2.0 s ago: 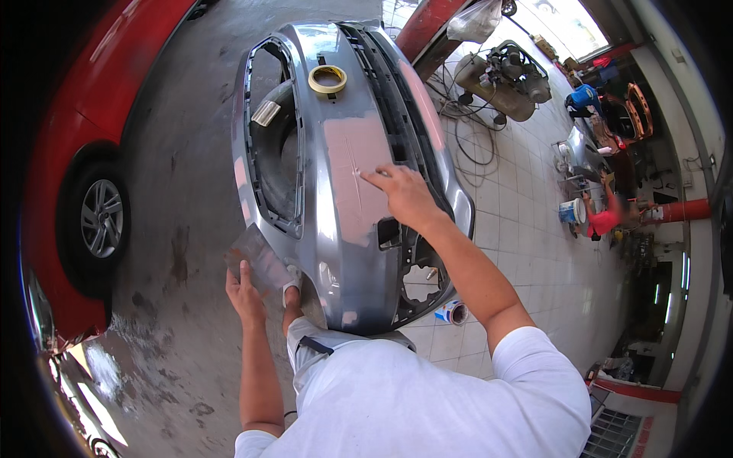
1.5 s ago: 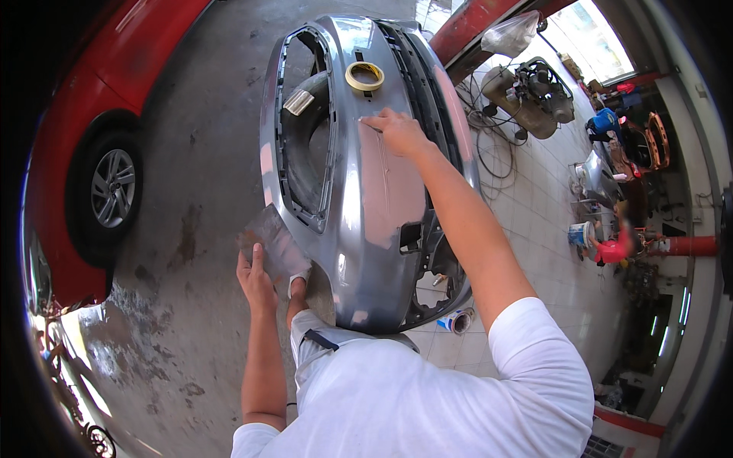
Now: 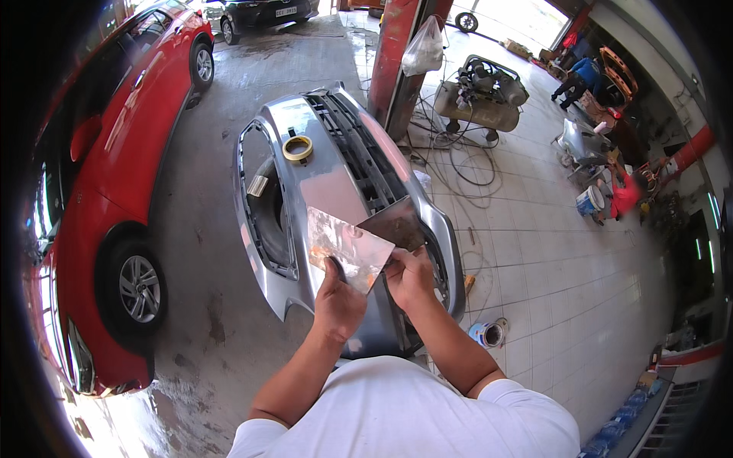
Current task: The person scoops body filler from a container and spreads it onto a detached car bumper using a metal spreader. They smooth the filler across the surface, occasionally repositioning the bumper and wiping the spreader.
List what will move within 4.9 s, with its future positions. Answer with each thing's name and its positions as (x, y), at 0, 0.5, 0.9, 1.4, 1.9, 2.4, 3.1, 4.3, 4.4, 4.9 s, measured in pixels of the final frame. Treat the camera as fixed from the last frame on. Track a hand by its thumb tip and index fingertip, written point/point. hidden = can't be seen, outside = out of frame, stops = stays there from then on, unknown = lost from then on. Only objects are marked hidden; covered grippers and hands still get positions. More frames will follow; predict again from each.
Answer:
metal spreader with orange stain: (347, 247) (346, 234) (485, 210) (375, 269) (368, 264) (360, 270) (389, 269) (356, 274) (351, 262) (319, 174)
dark gray metal spreader: (393, 226) (346, 237) (307, 248) (329, 265) (320, 270) (316, 265) (297, 257) (303, 254) (269, 248) (271, 296)
left hand: (326, 260)/(345, 243) (330, 257)/(341, 248) (305, 264)/(275, 248) (310, 260)/(292, 247) (310, 264)/(292, 252) (300, 269)/(291, 255) (273, 255)/(263, 242) (282, 256)/(273, 243) (253, 251)/(242, 241) (255, 292)/(252, 287)
right hand: (390, 250)/(397, 231) (364, 272)/(364, 256) (494, 227)/(500, 209) (380, 290)/(385, 265) (387, 282)/(366, 267) (369, 301)/(340, 292) (395, 268)/(383, 237) (362, 295)/(339, 290) (364, 271)/(342, 266) (340, 179)/(313, 177)

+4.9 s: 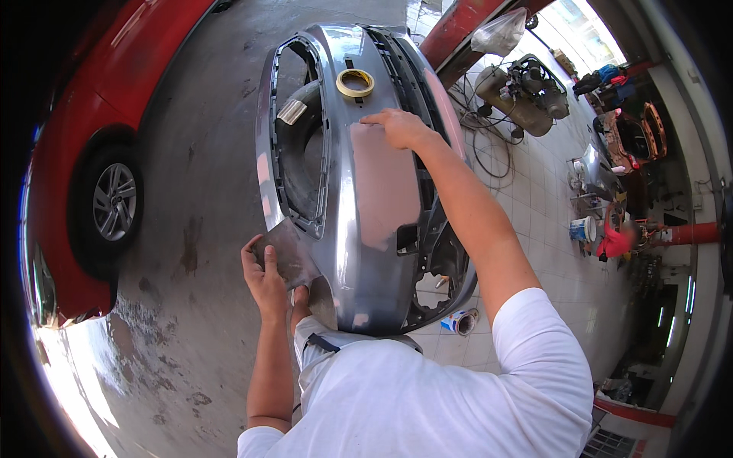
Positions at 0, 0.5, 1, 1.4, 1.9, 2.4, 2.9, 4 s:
metal spreader with orange stain: (372, 120) (379, 147) (365, 119) (365, 127) (370, 125) (374, 127) (374, 146) (384, 216)
dark gray metal spreader: (286, 254) (285, 264) (274, 270) (287, 269) (285, 268) (289, 272) (293, 277) (307, 281)
left hand: (268, 246)/(263, 237) (268, 254)/(263, 245) (260, 261)/(254, 253) (272, 257)/(267, 248) (275, 256)/(270, 246) (278, 258)/(274, 248) (283, 262)/(279, 252) (298, 265)/(292, 254)
right hand: (395, 134)/(364, 121) (396, 154)/(367, 144) (389, 124)/(355, 118) (382, 133)/(355, 124) (361, 133)/(345, 128) (367, 136)/(348, 131) (370, 158)/(349, 150) (376, 236)/(359, 223)

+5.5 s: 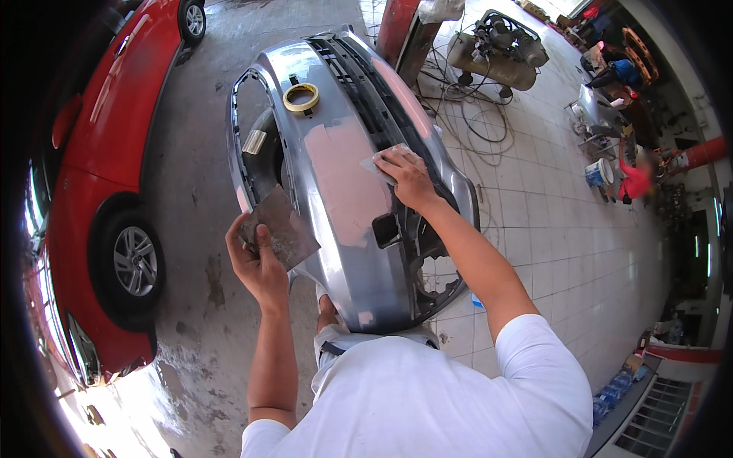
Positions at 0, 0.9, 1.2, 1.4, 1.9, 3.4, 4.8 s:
metal spreader with orange stain: (388, 164) (319, 126) (318, 129) (324, 134) (336, 159) (346, 323) (343, 142)
dark gray metal spreader: (278, 230) (261, 298) (269, 295) (272, 295) (275, 297) (315, 279) (270, 278)
left hand: (260, 228)/(248, 217) (246, 292)/(239, 284) (253, 289)/(248, 281) (257, 289)/(251, 280) (261, 290)/(254, 281) (295, 280)/(290, 269) (253, 274)/(245, 267)
right hand: (395, 180)/(379, 168) (343, 127)/(314, 127) (344, 128)/(313, 129) (345, 135)/(314, 133) (360, 164)/(327, 157) (355, 332)/(334, 331) (364, 151)/(333, 141)

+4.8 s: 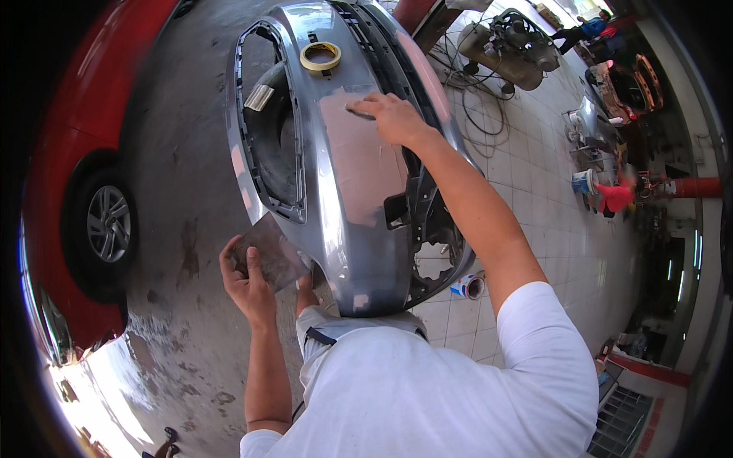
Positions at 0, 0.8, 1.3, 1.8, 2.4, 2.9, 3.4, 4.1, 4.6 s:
metal spreader with orange stain: (363, 111) (361, 144) (383, 199) (388, 170) (359, 107) (380, 178) (389, 202) (346, 91) (356, 120)
dark gray metal spreader: (269, 253) (270, 269) (291, 270) (313, 258) (269, 273) (301, 274) (299, 275) (262, 282) (283, 281)
left hand: (251, 247)/(241, 238) (254, 262)/(245, 253) (272, 260)/(263, 249) (292, 250)/(284, 239) (253, 264)/(247, 257) (285, 262)/(277, 251) (284, 265)/(276, 253) (244, 275)/(238, 267) (266, 272)/(258, 262)
right hand: (384, 124)/(352, 107) (384, 152)/(350, 142) (397, 214)/(364, 202) (403, 183)/(370, 167) (383, 114)/(352, 104) (397, 193)/(368, 179) (402, 209)/(376, 200) (380, 97)/(338, 90) (386, 123)/(345, 116)

